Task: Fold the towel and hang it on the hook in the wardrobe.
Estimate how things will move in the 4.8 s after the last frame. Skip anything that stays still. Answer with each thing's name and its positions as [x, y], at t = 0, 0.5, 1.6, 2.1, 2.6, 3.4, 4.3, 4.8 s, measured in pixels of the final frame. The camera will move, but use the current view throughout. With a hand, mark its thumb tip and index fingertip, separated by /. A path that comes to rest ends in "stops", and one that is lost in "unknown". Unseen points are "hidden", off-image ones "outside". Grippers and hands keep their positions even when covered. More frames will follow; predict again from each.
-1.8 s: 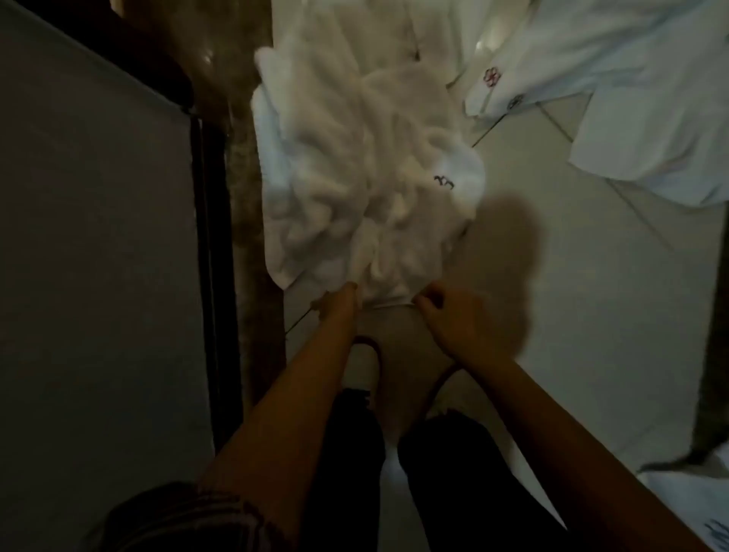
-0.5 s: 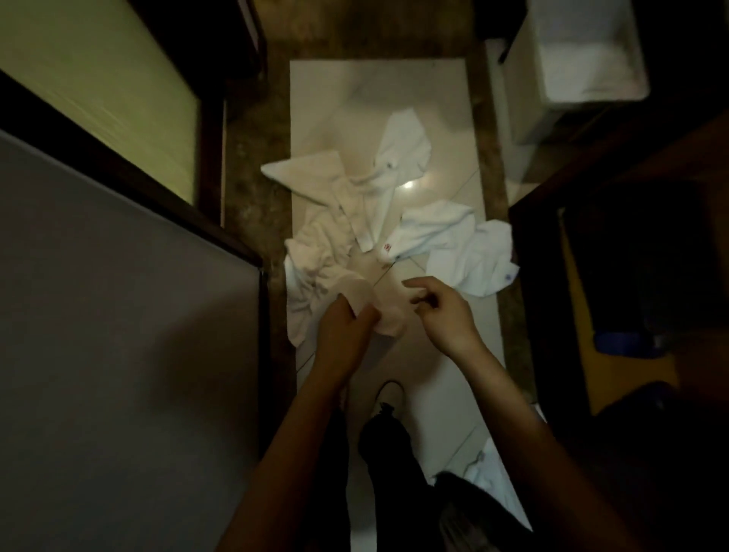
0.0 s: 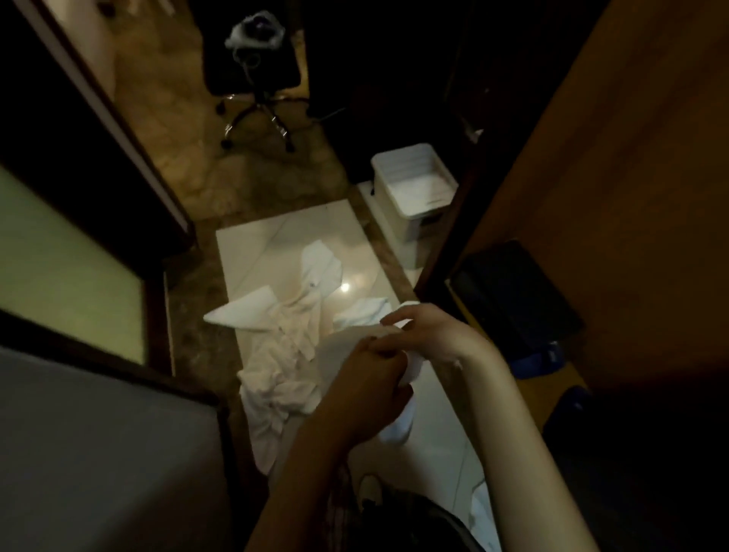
white towel with purple logo: [362, 359] [470, 344] [487, 366] [494, 359] [520, 358] [512, 403] [479, 363] [496, 389]
left hand: [410, 374]/[395, 369] [458, 303]/[445, 246] [492, 360]/[508, 324] [434, 303]/[442, 300] [464, 307]/[459, 268] [420, 290]/[431, 295] [465, 250]/[457, 235] [553, 285]/[575, 278]
right hand: [369, 343]/[377, 326] [510, 290]/[482, 281] [552, 292]/[548, 288] [664, 292]/[651, 290] [725, 358]/[726, 369] outside [583, 371]/[572, 377] [547, 320]/[550, 307]

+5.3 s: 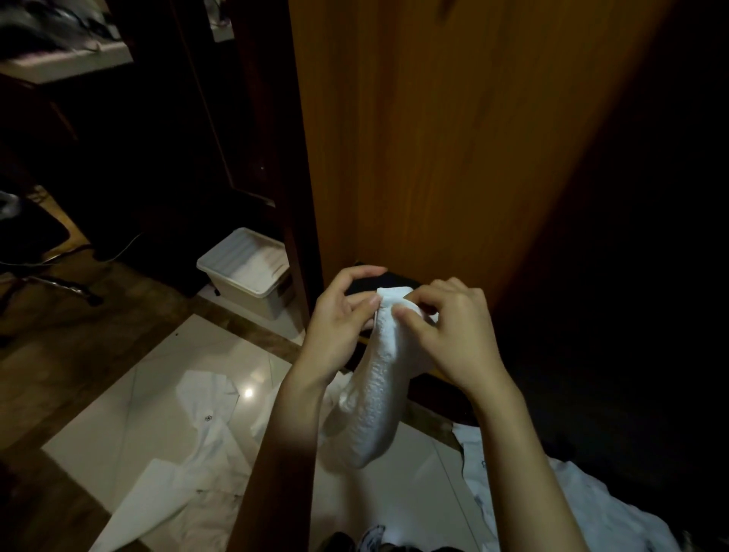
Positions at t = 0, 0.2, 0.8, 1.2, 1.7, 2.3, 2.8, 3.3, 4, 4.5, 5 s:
white towel with purple logo: [379, 381] [373, 380] [376, 395] [361, 380] [369, 375] [364, 398] [355, 409] [355, 393] [393, 397] [389, 372] [394, 388]
left hand: [381, 292]/[389, 267] [390, 296]/[386, 262] [376, 303]/[375, 276] [334, 291]/[340, 277] [298, 290]/[308, 283] [311, 321]/[312, 313] [333, 333]/[330, 323] [337, 315]/[340, 307] [381, 297]/[370, 273] [397, 335]/[373, 268] [389, 324]/[378, 271]
right hand: [396, 301]/[398, 303] [386, 298]/[389, 305] [381, 340]/[384, 333] [404, 363]/[415, 357] [446, 316]/[451, 320] [435, 381]/[429, 367] [436, 409]/[421, 404] [398, 410]/[400, 412] [392, 308]/[402, 297] [396, 314]/[403, 306] [414, 337]/[421, 321]

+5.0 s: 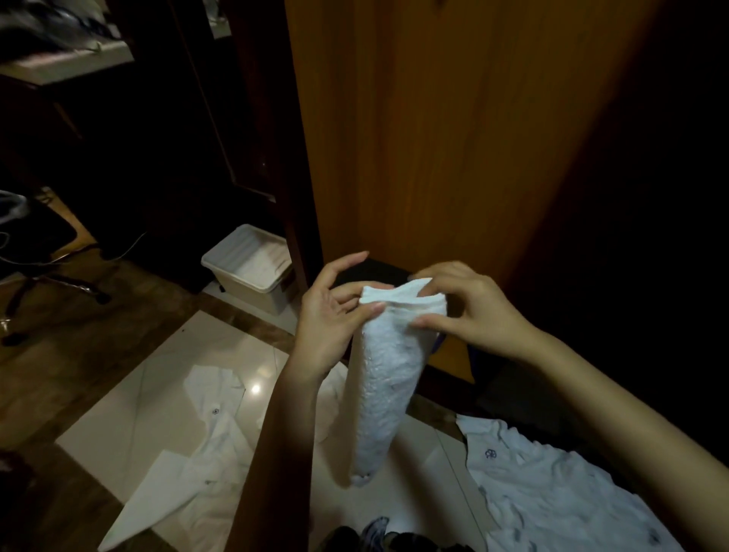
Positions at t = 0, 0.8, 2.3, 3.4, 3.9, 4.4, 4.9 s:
white towel with purple logo: [387, 370] [409, 333] [397, 361] [419, 377] [400, 367] [383, 357] [428, 363]
left hand: [383, 308]/[370, 257] [423, 350]/[403, 289] [412, 322]/[406, 307] [418, 356]/[412, 339] unknown
right hand: [407, 321]/[414, 306] [425, 269]/[440, 263] [464, 272]/[415, 274] [463, 303]/[453, 305] unknown

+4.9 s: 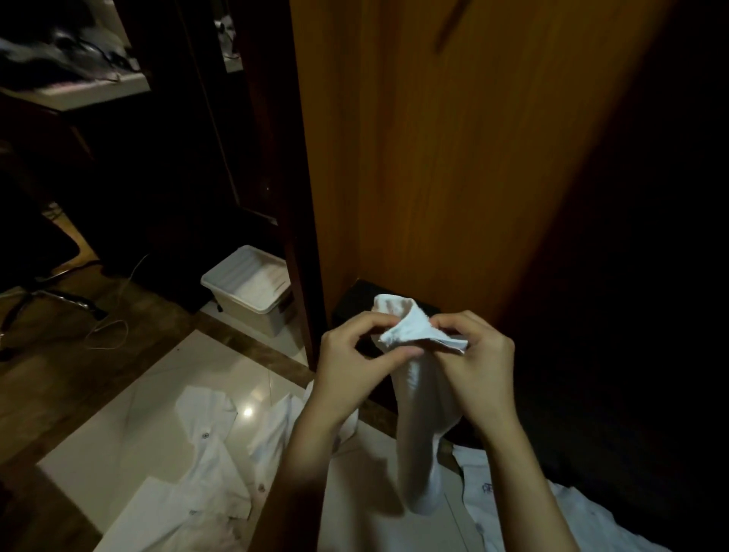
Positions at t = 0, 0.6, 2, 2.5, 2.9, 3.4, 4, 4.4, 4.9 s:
white towel with purple logo: [419, 393] [402, 413] [379, 410] [371, 416] [342, 398] [336, 385] [379, 404] [367, 382] [375, 393]
left hand: [418, 346]/[410, 316] [419, 343]/[427, 315] [322, 351]/[348, 355] [310, 343]/[313, 316] [311, 330]/[309, 305] [329, 322]/[321, 291] [370, 334]/[346, 276] [377, 329]/[363, 281] [380, 331]/[375, 287]
right hand: [418, 338]/[422, 321] [426, 340]/[437, 358] [435, 380]/[427, 376] [416, 330]/[406, 316] [413, 407]/[383, 381] [357, 376]/[362, 374] [376, 318]/[383, 319] [395, 329]/[396, 308] [391, 342]/[406, 336]

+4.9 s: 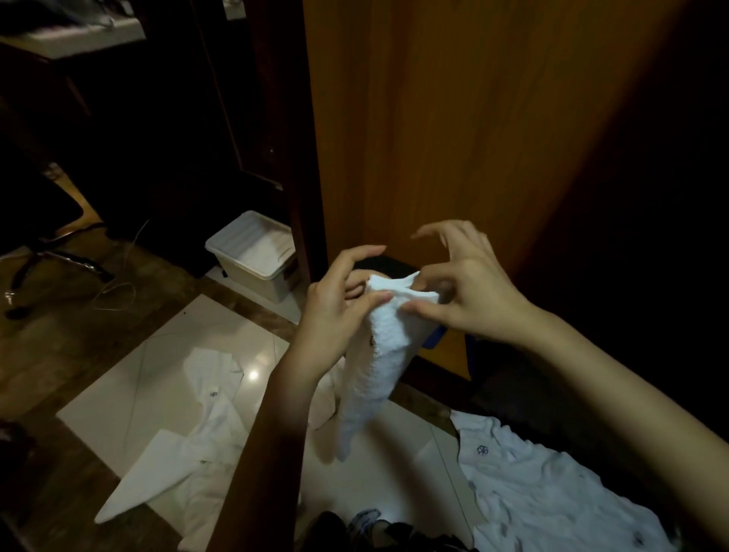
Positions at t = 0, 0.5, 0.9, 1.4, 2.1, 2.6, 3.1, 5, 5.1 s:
white towel with purple logo: [382, 353] [392, 364] [402, 332] [392, 326] [391, 343] [372, 332] [366, 344] hidden [353, 345]
left hand: [388, 292]/[385, 246] [375, 278]/[366, 237] [413, 346]/[394, 293] [405, 308]/[384, 272] [387, 256]/[378, 232] [378, 269]/[377, 244] [398, 319]/[366, 250] unknown
right hand: [399, 303]/[414, 298] [409, 296]/[395, 279] [418, 239]/[404, 230] [409, 231]/[396, 222] [399, 252]/[384, 236] [378, 277]/[400, 239] [365, 284]/[366, 249] [407, 281]/[354, 294] [381, 367]/[353, 354]

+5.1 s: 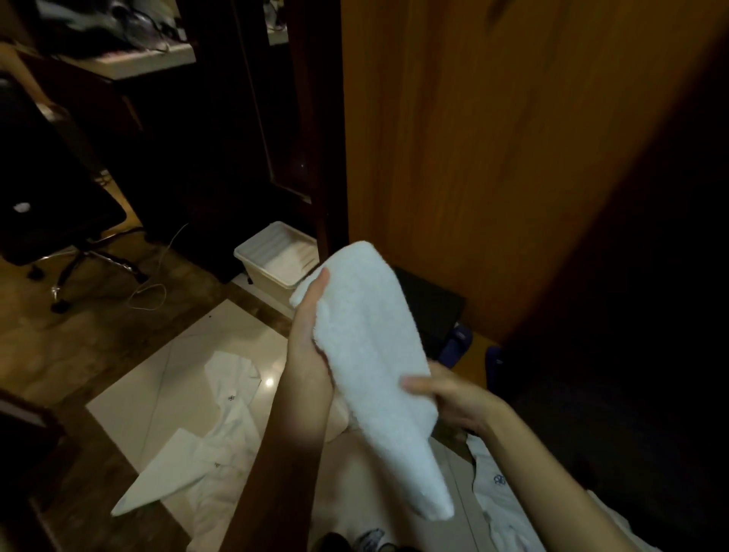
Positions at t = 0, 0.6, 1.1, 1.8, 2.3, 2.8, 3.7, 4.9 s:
white towel with purple logo: [374, 359] [363, 363] [377, 336] [360, 360] [374, 342] [380, 337] [376, 346] [400, 342]
right hand: [401, 382]/[372, 367] [372, 296]/[366, 297] [385, 287]/[373, 296] [399, 264]/[406, 253] [394, 278]/[413, 266] [384, 287]/[391, 257] [365, 259]/[366, 247] [432, 250]/[400, 262]

